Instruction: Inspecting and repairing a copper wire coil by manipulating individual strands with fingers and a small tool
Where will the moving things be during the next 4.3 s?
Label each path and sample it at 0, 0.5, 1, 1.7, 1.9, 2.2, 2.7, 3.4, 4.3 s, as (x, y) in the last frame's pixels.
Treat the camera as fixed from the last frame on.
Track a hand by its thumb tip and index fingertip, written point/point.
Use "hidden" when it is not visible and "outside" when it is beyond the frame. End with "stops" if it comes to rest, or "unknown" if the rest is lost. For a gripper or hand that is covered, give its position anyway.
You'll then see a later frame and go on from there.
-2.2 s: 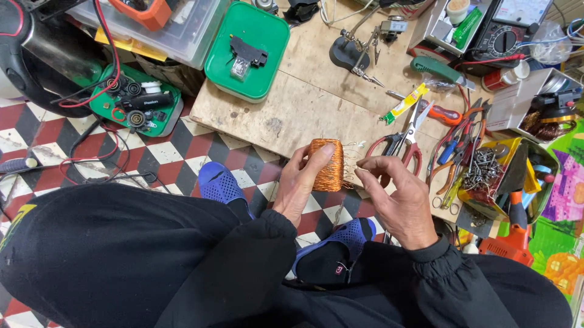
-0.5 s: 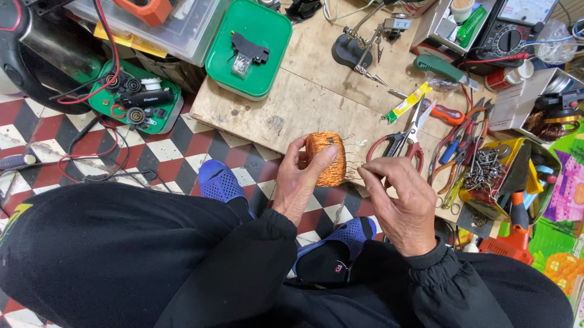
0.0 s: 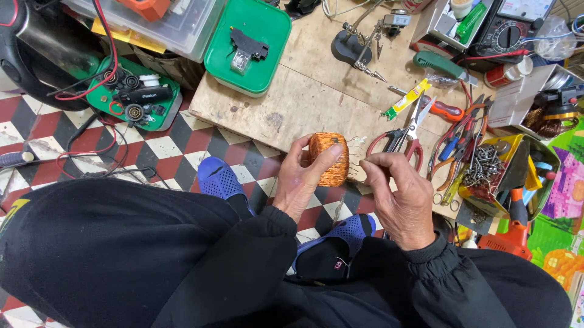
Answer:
copper wire coil: (329, 159) (336, 164) (333, 165) (336, 167) (337, 167) (337, 168) (338, 170) (341, 173) (342, 174)
left hand: (345, 150)/(322, 135) (351, 153)/(332, 143) (345, 149)/(329, 145) (358, 159)/(334, 145) (356, 160)/(332, 146) (357, 161)/(334, 148) (358, 162)/(337, 149) (354, 159)/(337, 155) (353, 158)/(339, 158)
right hand: (364, 161)/(365, 164) (373, 150)/(373, 161) (373, 159)/(378, 158) (364, 181)/(366, 177) (364, 180)/(357, 172) (363, 179)/(362, 178) (368, 184)/(357, 183) (369, 182)/(363, 180) (372, 183)/(367, 179)

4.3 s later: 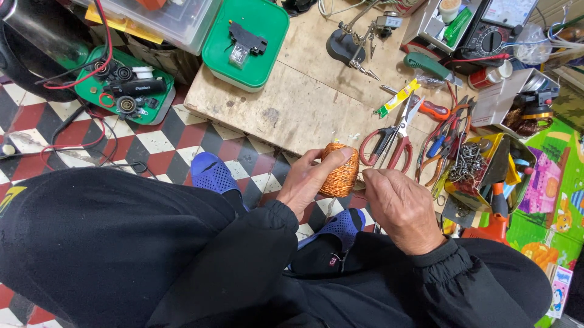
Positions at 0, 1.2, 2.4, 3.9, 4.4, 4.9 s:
left hand: (350, 152)/(335, 154) (365, 168)/(337, 129) (358, 156)/(341, 149) (360, 159)/(333, 143) (363, 161)/(335, 134) (358, 158)/(333, 140)
right hand: (370, 176)/(364, 172) (376, 180)/(372, 186) (375, 176)/(369, 177) (373, 174)/(364, 170) (382, 171)/(367, 181) (375, 178)/(369, 169)

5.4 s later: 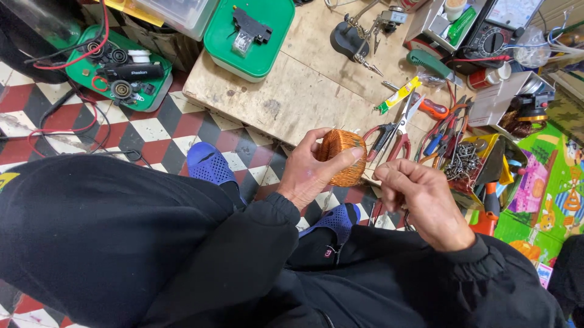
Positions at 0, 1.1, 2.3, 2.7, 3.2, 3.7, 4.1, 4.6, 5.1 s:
left hand: (367, 156)/(339, 135) (363, 154)/(337, 137) (367, 161)/(336, 136) (357, 163)/(335, 139) (355, 161)/(337, 142) (368, 159)/(343, 144) stops
right hand: (382, 169)/(378, 183) (382, 170)/(383, 175) (391, 186)/(385, 188) (395, 189)/(390, 184) (402, 198)/(397, 170) (390, 187)/(377, 181) (388, 177)/(383, 192) (384, 197)/(403, 166) (376, 180)/(373, 177)

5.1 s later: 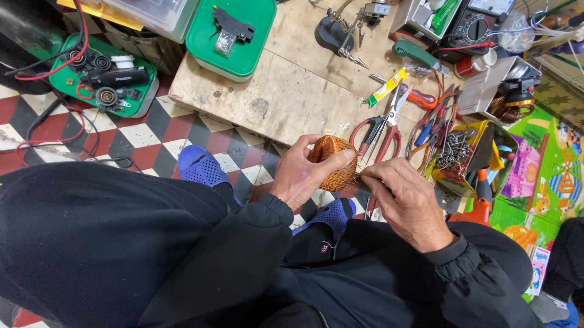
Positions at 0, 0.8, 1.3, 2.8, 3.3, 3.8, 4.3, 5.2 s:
left hand: (355, 157)/(329, 142) (351, 151)/(325, 140) (346, 149)/(325, 144) (343, 147)/(323, 145) stops
right hand: (365, 176)/(361, 173) (367, 171)/(365, 170) (373, 180)/(377, 157) (375, 175)/(369, 170) (378, 176)/(381, 162) (369, 169)/(371, 171) (395, 171)/(390, 162) (381, 188)/(369, 175)

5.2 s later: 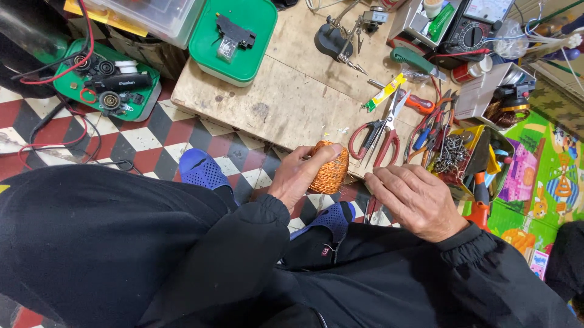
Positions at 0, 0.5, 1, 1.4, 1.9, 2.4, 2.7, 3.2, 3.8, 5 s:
copper wire coil: (328, 167) (330, 165) (326, 162) (326, 165) (327, 163) (325, 165) (325, 165) (325, 162) (329, 146) (323, 138)
left hand: (343, 150)/(326, 153) (350, 153)/(327, 146) (343, 150)/(323, 145) (344, 150)/(324, 148) (345, 151)/(323, 145) (341, 150)/(321, 147) (342, 150)/(322, 148) (343, 152)/(323, 142) (330, 129)/(321, 126) (305, 116)/(317, 143)
right hand: (381, 190)/(369, 178) (378, 176)/(372, 182) (372, 182)/(374, 160) (376, 182)/(366, 172) (374, 177)/(371, 177) (373, 188)/(383, 163) (372, 180)/(367, 176) (372, 170)/(365, 183) (330, 155)/(340, 139) (322, 150)/(356, 133)

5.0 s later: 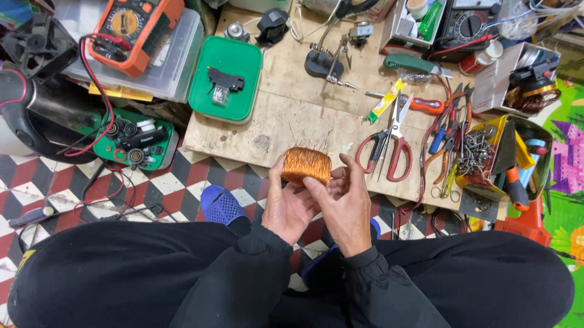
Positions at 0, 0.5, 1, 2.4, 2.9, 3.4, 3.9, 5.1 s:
copper wire coil: (307, 168) (306, 165) (335, 173) (341, 181) (333, 183) (329, 185) stops
left hand: (280, 153)/(306, 171) (280, 163)/(303, 155) (321, 181)/(313, 163) (335, 161)/(336, 156) (326, 152)/(330, 151) (321, 157)/(319, 153) (317, 149)/(314, 147) (320, 168)/(316, 153)
right hand: (303, 181)/(340, 155) (325, 186)/(327, 160) (334, 193)/(328, 165) (346, 192)/(342, 165) (341, 190)/(335, 166) (338, 188)/(328, 169) (334, 187)/(324, 171) (309, 193)/(337, 171)

